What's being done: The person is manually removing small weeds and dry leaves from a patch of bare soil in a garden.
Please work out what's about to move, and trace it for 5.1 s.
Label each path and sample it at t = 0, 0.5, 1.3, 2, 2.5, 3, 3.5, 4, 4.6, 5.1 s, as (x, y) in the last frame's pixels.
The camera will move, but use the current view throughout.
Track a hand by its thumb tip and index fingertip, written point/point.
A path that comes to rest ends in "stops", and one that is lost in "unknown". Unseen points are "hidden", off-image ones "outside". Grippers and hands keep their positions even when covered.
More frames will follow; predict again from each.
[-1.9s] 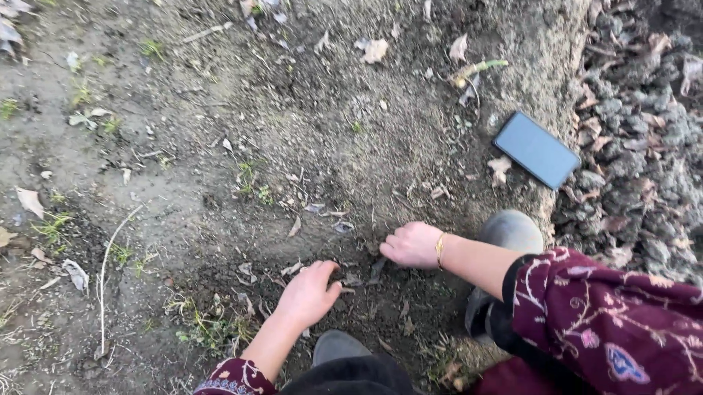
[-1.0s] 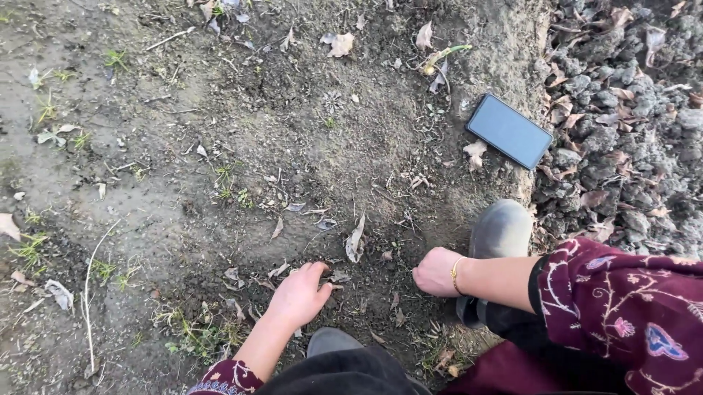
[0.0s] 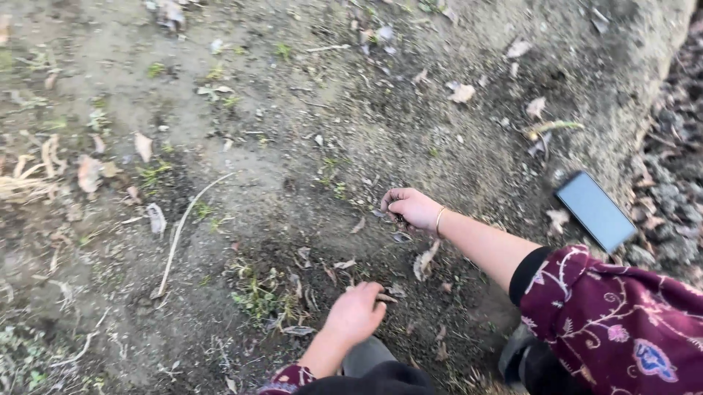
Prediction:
sparse green weed clump: (332, 178) (332, 178) (332, 178) (331, 172) (331, 168) (327, 168) (331, 168) (351, 163) hidden hidden
left hand: (382, 303)/(380, 291) (389, 329)/(392, 318) (388, 346)/(388, 332) (387, 339)/(385, 327) (386, 340)/(385, 326) (386, 341)/(385, 326) (390, 343)/(387, 328) stops
right hand: (394, 211)/(383, 211) (342, 185)/(330, 169) (341, 178)/(340, 181) (338, 194)/(343, 195) (343, 175)/(333, 171) (329, 179)/(330, 176) (323, 167)/(322, 172) (353, 154)/(348, 156) (336, 165)/(336, 162) (338, 153)/(336, 157)

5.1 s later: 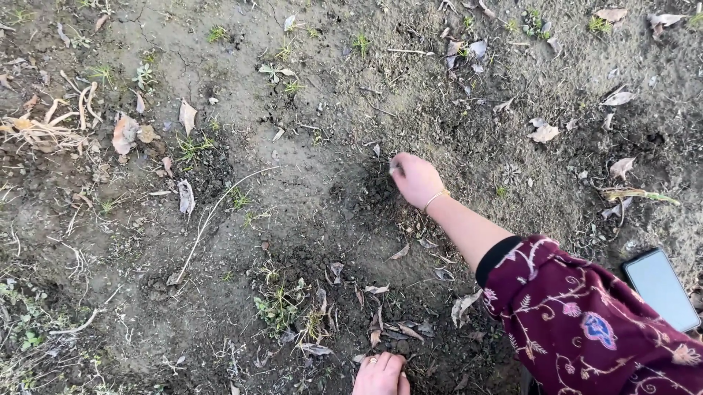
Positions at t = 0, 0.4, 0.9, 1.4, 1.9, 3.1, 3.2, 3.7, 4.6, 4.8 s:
tiny green weed sprig: (254, 218) (254, 218) (254, 218) (254, 218) (254, 218) (254, 218) (254, 218) (254, 218) (258, 207) (273, 198)
left hand: (405, 379)/(402, 361) (403, 378)/(402, 362) (403, 378)/(402, 362) (404, 378)/(403, 360) (401, 372)/(402, 359) (401, 371)/(398, 360) (401, 371)/(399, 358) (401, 369)/(402, 357) (221, 316)/(172, 309) (219, 315)/(171, 309)
right hand: (395, 169)/(391, 172) (386, 186)/(381, 172) (387, 174)/(392, 174) (397, 170)/(398, 170) (380, 173)/(386, 176) (268, 284)/(273, 288) (273, 288)/(273, 285) (252, 226)/(245, 206) (265, 212)/(276, 213) (276, 194)/(286, 202)

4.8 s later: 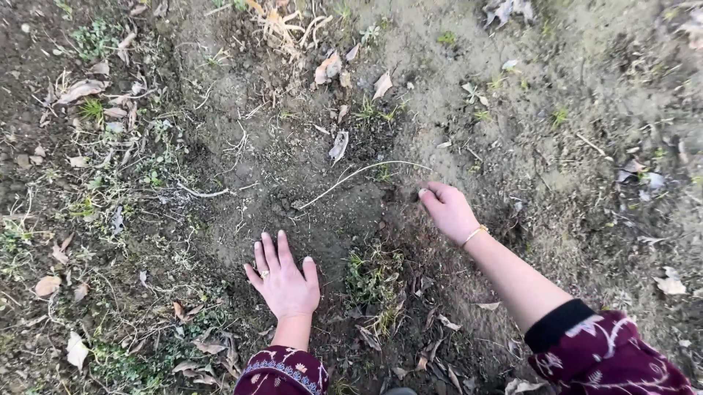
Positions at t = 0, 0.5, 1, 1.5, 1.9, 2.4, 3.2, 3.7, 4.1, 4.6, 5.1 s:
long thin pale twig: (357, 172) (357, 172) (357, 172) (357, 172) (357, 172) (357, 172) (359, 183) (397, 287) (402, 313) stops
right hand: (423, 195)/(424, 206) (417, 219)/(423, 231) (351, 235)/(347, 227) (342, 234)/(344, 231) (349, 227)/(349, 226) (393, 263)/(382, 259) (367, 178)/(365, 178) (426, 271)/(425, 278) (399, 214)/(395, 203) (385, 185)/(382, 179) (386, 181)/(387, 180)

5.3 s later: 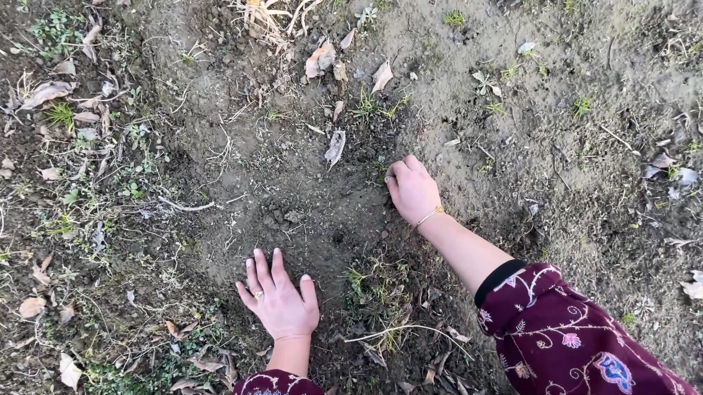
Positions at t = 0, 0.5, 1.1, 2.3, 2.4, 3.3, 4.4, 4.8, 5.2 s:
left hand: (305, 277)/(275, 251) (306, 276)/(275, 250) (306, 277)/(276, 251) (305, 275)/(276, 249) (305, 274)/(276, 249) (306, 273)/(276, 248) (312, 268)/(278, 245) (253, 214)/(209, 206) (251, 212)/(211, 206)
right hand: (390, 178)/(392, 178) (388, 176)/(393, 174) (385, 173)/(394, 186) (397, 168)/(400, 186) (396, 164)/(400, 183) (392, 181)/(400, 194) (389, 267)/(391, 265) (373, 180)/(383, 194) (278, 168)/(253, 143)

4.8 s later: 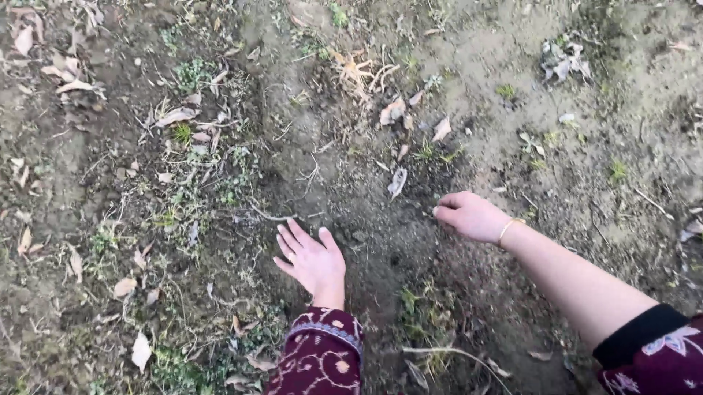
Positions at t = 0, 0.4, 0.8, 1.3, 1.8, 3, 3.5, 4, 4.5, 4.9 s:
right hand: (435, 215)/(443, 228) (351, 197)/(333, 175) (336, 209)/(330, 184) (332, 199)/(349, 193) (335, 198)/(345, 207) (438, 160)/(459, 163) (461, 145)/(468, 160) (453, 165)/(451, 180) (439, 144)/(443, 145) (415, 152)/(432, 148)

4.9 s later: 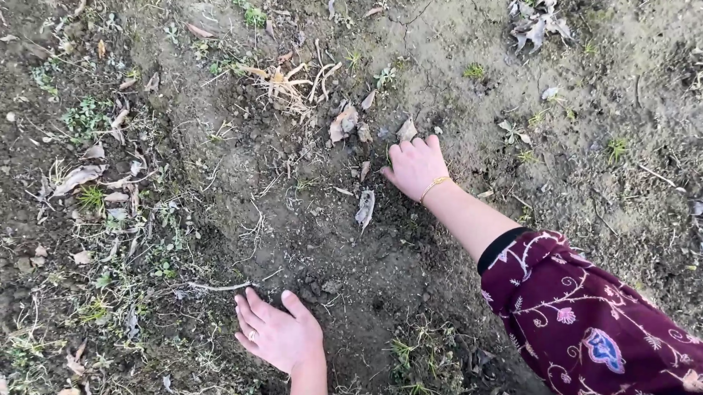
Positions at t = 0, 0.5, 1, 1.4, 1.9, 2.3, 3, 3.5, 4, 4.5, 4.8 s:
spiky green grass tuft: (390, 160) (391, 160) (406, 150) (412, 147) (408, 146) hidden hidden hidden hidden hidden hidden
right hand: (379, 170)/(398, 160) (394, 167)/(404, 176) (409, 153)/(419, 166) (421, 126)/(422, 141) (417, 138)/(424, 148) (420, 165)/(422, 176) (284, 186)/(307, 189) (304, 180)/(313, 197) (389, 295)/(394, 305) (425, 299)/(407, 302) (434, 249)/(403, 238)

